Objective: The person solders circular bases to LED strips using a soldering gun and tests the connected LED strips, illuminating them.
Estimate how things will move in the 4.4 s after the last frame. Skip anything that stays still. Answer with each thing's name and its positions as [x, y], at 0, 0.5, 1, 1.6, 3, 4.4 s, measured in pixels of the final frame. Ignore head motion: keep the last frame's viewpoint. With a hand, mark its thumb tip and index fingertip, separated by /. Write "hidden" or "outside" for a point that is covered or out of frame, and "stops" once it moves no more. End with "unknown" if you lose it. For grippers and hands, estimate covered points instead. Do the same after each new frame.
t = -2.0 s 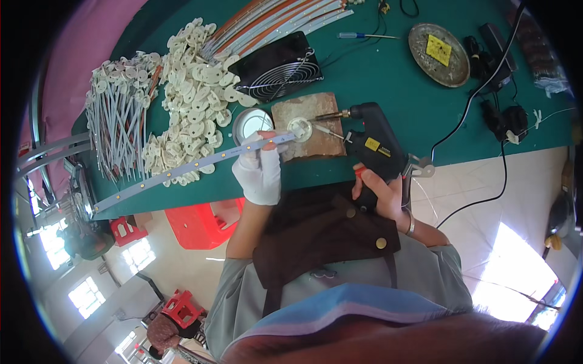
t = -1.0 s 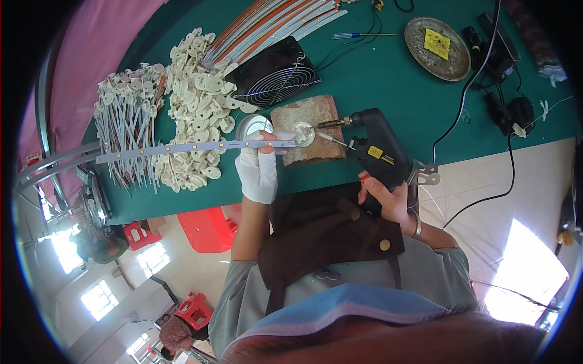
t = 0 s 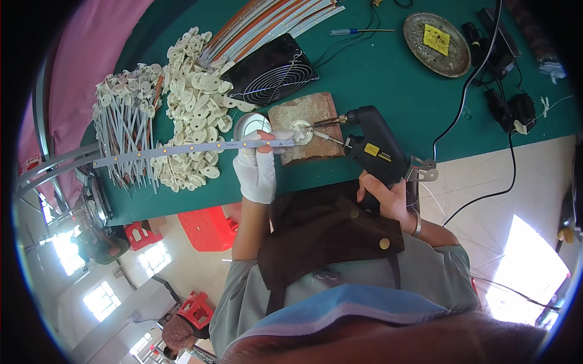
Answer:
black soldering gun: [380, 148] [382, 149] [382, 149] [384, 147] [393, 144] [416, 131]
right hand: [363, 179]/[363, 179] [366, 179]/[365, 181] [367, 181]/[366, 181] [371, 177]/[367, 181] [377, 174]/[368, 161] [396, 157]/[389, 141]

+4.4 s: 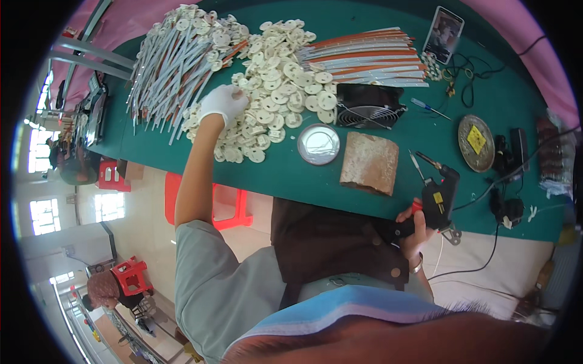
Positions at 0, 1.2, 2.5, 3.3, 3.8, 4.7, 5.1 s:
black soldering gun: [440, 198] [437, 201] [437, 200] [436, 201] [435, 201] [399, 207] [398, 206]
left hand: [248, 98]/[239, 93] [359, 173]/[360, 161] [355, 159]/[351, 157] [323, 140]/[315, 136] [321, 145]/[320, 137] [355, 169]/[356, 166] [351, 168]/[355, 166]
right hand: [419, 212]/[416, 198] [416, 214]/[414, 199] [415, 212]/[414, 198] [413, 213]/[413, 200] [413, 214]/[412, 201] [377, 227]/[385, 212] [377, 227]/[386, 212]

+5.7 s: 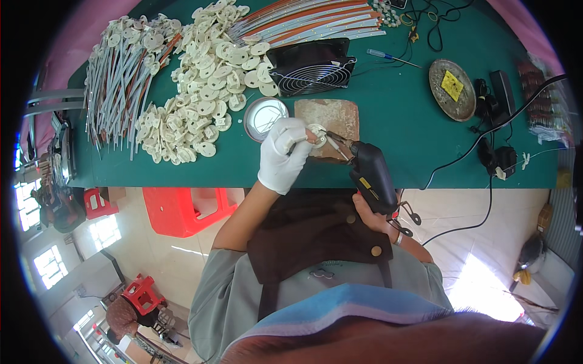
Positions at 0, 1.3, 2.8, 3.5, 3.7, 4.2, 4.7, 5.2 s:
black soldering gun: [372, 174] [389, 161] [368, 177] stops
right hand: [351, 199]/[359, 182] [371, 187]/[363, 178] [352, 200]/[361, 186] stops

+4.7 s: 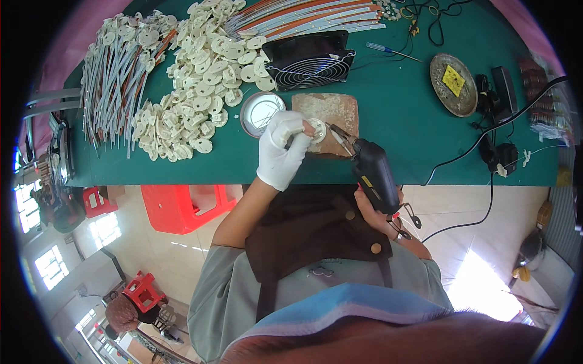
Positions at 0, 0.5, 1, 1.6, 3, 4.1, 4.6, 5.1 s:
black soldering gun: [374, 172] [370, 171] [369, 173] [382, 166] [398, 158] [393, 156] [379, 158] [377, 157]
left hand: [310, 133]/[309, 130] [309, 133]/[308, 131] [310, 133]/[309, 130] [308, 132]/[308, 131] [304, 121]/[305, 117] [312, 128]/[307, 119] [310, 122]/[307, 120] [309, 122]/[306, 121]
right hand: [353, 196]/[363, 178] [351, 194]/[361, 177] [351, 194]/[361, 178] [357, 191]/[362, 177] [374, 176]/[374, 162] [374, 180]/[369, 167] [360, 182]/[357, 186] [360, 182]/[357, 188]

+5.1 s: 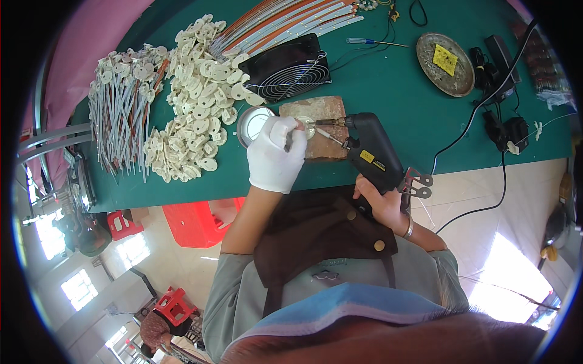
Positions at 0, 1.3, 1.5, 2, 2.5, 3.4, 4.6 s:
black soldering gun: [375, 153] [385, 150] [402, 146] [399, 138] [406, 136] [404, 144] [382, 158]
white LED strip: hidden hidden hidden hidden outside [156, 129] [238, 149]
left hand: [300, 129]/[295, 129] [298, 129]/[295, 128] [258, 110]/[255, 104] [252, 38]/[251, 36] [211, 26]/[207, 21] [206, 117]/[204, 109] [318, 167]/[313, 159]
right hand: [361, 181]/[359, 188] [368, 178]/[364, 174] [381, 170]/[375, 162] [381, 162]/[378, 151] [386, 160]/[380, 149] [384, 168]/[380, 154] [350, 179]/[351, 173]

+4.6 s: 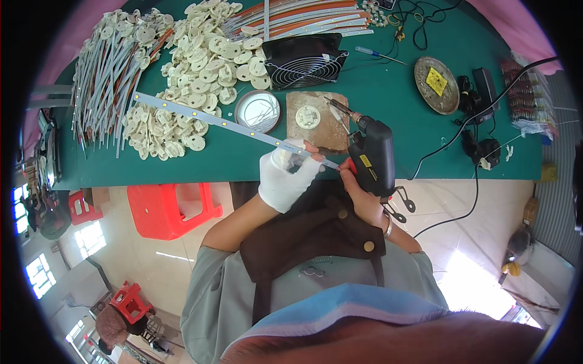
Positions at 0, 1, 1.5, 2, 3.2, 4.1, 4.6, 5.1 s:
black soldering gun: [373, 158] [358, 175] stops
white LED strip: [237, 128] [211, 120] stops
left hand: [315, 158]/[310, 150] [262, 115]/[261, 114] [261, 116]/[259, 114] [258, 118]/[259, 116] [259, 118]/[259, 116] stops
right hand: [340, 175]/[341, 170] [343, 194]/[354, 178] stops

